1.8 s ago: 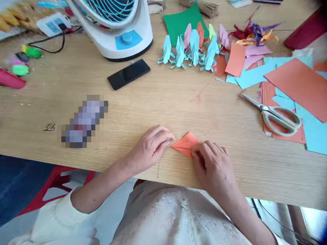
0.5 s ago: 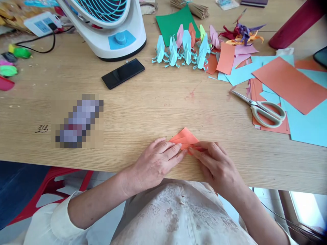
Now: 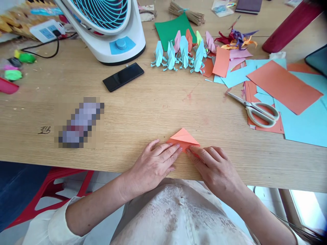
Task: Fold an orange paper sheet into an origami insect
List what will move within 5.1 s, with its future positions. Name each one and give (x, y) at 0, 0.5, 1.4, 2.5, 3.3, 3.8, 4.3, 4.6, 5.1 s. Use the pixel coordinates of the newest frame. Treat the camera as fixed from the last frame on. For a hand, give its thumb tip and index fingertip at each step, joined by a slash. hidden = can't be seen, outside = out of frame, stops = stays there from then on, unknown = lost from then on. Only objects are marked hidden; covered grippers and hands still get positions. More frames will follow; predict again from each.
folded orange origami paper: (183, 139) (184, 140) (186, 149) (186, 165) (184, 162) stops
left hand: (176, 165)/(184, 150) (181, 173)/(184, 150) (174, 148)/(187, 147) (181, 182)/(187, 175) (180, 172)/(184, 173) (184, 175)/(182, 173) (184, 171)/(183, 172) (183, 168)/(183, 172) (180, 166)/(184, 167)
right hand: (201, 163)/(188, 154) (198, 165)/(185, 154) (200, 165)/(190, 151) (201, 185)/(197, 173) (199, 178)/(196, 175) (201, 175)/(196, 176) (205, 172)/(198, 176) (204, 170)/(200, 176) (202, 171)/(198, 176)

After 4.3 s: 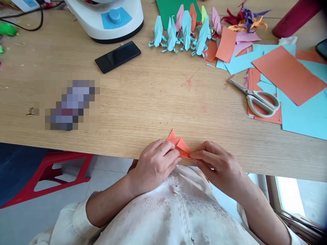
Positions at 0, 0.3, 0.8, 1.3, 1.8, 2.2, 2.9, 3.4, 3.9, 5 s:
folded orange origami paper: (178, 146) (179, 145) (179, 146) (178, 147) (178, 147) (178, 146) (178, 145) (179, 145) (178, 148) (180, 135)
left hand: (178, 157)/(177, 158) (177, 154)/(177, 158) (174, 152)/(178, 153) (169, 174)/(181, 157) (174, 184)/(181, 158) (178, 184)/(182, 159) (186, 190)/(187, 152) (184, 185)/(189, 153) (178, 172)/(190, 159) (187, 135)/(183, 146)
right hand: (199, 158)/(191, 161) (198, 156)/(193, 161) (196, 156)/(191, 162) (198, 165)/(189, 165) (199, 169)/(188, 162) (199, 170)/(187, 162) (199, 170)/(189, 160) (205, 170)/(203, 161) (200, 170)/(194, 164) (204, 155)/(189, 156)

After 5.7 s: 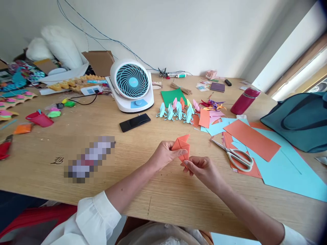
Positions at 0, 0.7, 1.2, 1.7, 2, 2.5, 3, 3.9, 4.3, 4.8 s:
folded orange origami paper: (182, 148) (180, 150) (179, 153) (177, 156) (178, 154) (175, 150) (174, 149) stops
left hand: (190, 152)/(182, 156) (182, 150)/(177, 158) (183, 150)/(178, 160) (181, 147)/(174, 157) (181, 146)/(167, 156) (180, 147)/(177, 152) (179, 145)/(175, 150) (180, 144)/(174, 152) (179, 144)/(174, 152) (177, 142)/(174, 150)
right hand: (182, 160)/(184, 171) (177, 163)/(175, 173) (177, 163)/(175, 174) (176, 165)/(178, 179) (176, 165)/(179, 178) (176, 165)/(177, 177) (178, 163)/(178, 175) (178, 162)/(182, 173) (180, 163)/(182, 174) (185, 165)/(189, 180)

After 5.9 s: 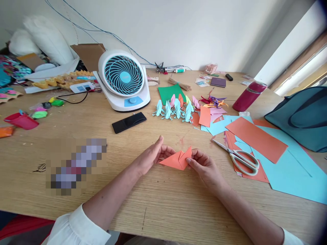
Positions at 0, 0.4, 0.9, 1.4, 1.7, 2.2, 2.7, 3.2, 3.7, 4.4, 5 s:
folded orange origami paper: (178, 160) (179, 163) (177, 168) (180, 175) (179, 176) (177, 173) (177, 171) (179, 173) stops
left hand: (164, 136)/(177, 158) (180, 162)/(178, 162) (177, 167)/(177, 159) (181, 179)/(178, 175) (180, 177)/(178, 176) (173, 182)/(178, 178) (173, 183)/(181, 176) (177, 178)/(177, 181) (180, 175)/(178, 178) (176, 173)/(176, 177) (176, 171)/(176, 175)
right hand: (187, 158)/(188, 160) (183, 162)/(183, 161) (184, 164)/(183, 159) (186, 173)/(181, 175) (188, 175)/(183, 179) (188, 187)/(180, 184) (190, 190)/(182, 182) (189, 186)/(184, 184) (188, 181)/(186, 182) (187, 176)/(188, 181) (189, 173)/(188, 180)

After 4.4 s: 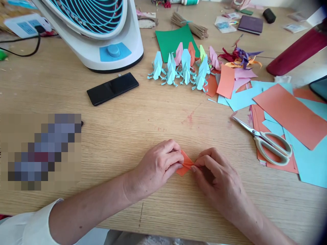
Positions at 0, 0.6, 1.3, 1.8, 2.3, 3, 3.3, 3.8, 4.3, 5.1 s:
folded orange origami paper: (184, 163) (186, 163) (186, 163) (188, 165) (192, 165) (185, 167) (186, 168) (188, 165) (185, 162) (191, 139)
left hand: (181, 162)/(181, 167) (181, 160)/(181, 165) (184, 158)/(184, 162) (186, 160)/(184, 162) (185, 160)/(185, 162) (176, 160)/(185, 163) (176, 159)/(185, 164) (186, 161)/(183, 163) (182, 162)/(185, 155) (204, 127)/(183, 121)
right hand: (196, 167)/(197, 172) (198, 164)/(197, 171) (197, 162)/(199, 170) (196, 163)/(198, 167) (209, 168)/(198, 166) (206, 186)/(188, 177) (205, 184)/(191, 177) (210, 181)/(199, 175) (210, 182)/(201, 173) (200, 139)/(191, 130)

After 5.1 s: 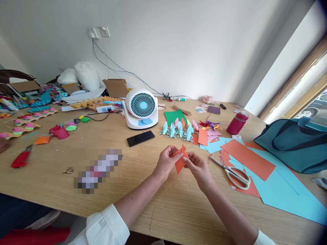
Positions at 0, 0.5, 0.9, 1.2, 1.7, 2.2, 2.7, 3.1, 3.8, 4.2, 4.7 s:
folded orange origami paper: (181, 159) (180, 166) (181, 167) (181, 168) (182, 169) (180, 170) (180, 167) stops
left hand: (184, 152)/(178, 152) (185, 160)/(181, 164) (185, 161)/(179, 164) (185, 161)/(180, 164) (184, 161)/(178, 166) (180, 156)/(176, 163) (179, 157)/(183, 157) (183, 161)/(181, 159) stops
right hand: (183, 157)/(182, 157) (180, 166)/(181, 169) (180, 165)/(181, 168) (180, 166)/(183, 174) (180, 167)/(184, 176) (179, 167)/(182, 176) (181, 164)/(178, 172) (182, 164)/(176, 170) (182, 165)/(176, 166) stops

